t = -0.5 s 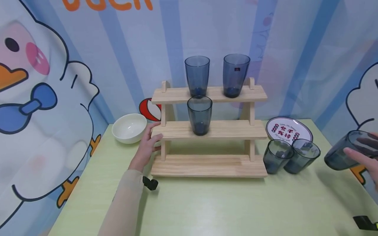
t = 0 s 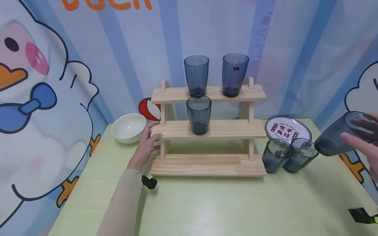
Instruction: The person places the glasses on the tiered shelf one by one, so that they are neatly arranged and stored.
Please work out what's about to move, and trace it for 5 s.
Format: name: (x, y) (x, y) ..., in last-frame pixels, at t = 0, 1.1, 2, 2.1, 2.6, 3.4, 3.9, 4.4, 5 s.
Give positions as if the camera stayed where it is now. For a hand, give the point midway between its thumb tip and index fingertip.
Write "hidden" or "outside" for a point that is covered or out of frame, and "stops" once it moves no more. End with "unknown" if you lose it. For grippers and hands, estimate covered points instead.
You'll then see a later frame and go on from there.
smoky blue glass tumbler: hidden (273, 116) (247, 115) (246, 116) (242, 115) (236, 114) stops

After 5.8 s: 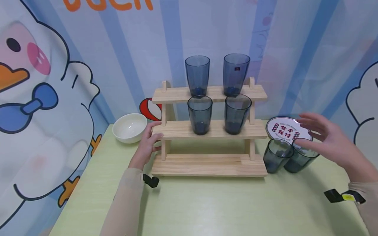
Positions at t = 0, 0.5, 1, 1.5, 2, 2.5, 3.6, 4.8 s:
smoky blue glass tumbler: (302, 157) (302, 157) (302, 157) (302, 155) (304, 156) (313, 156) (291, 156) (215, 154)
right hand: (287, 127) (293, 137) (291, 143) (291, 145) (293, 146) (304, 145) (283, 146) (209, 146)

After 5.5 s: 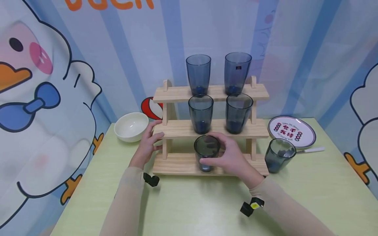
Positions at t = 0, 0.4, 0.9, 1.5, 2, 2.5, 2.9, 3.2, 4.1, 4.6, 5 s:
right hand: (202, 145) (199, 145) (199, 145) (206, 145) (225, 144) (252, 141) (265, 140) (270, 140) (273, 143) stops

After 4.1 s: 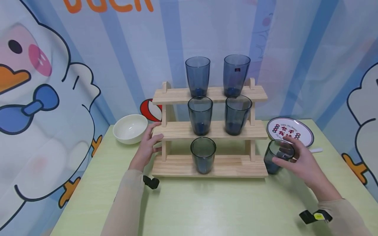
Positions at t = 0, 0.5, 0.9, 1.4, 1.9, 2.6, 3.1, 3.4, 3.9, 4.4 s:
smoky blue glass tumbler: (278, 157) (278, 156) (279, 157) (285, 158) (282, 156) (265, 156) (251, 155) (246, 155) (243, 156) (243, 157)
right hand: (271, 144) (271, 145) (273, 146) (278, 146) (274, 146) (256, 146) (243, 146) (238, 146) (235, 145) (234, 145)

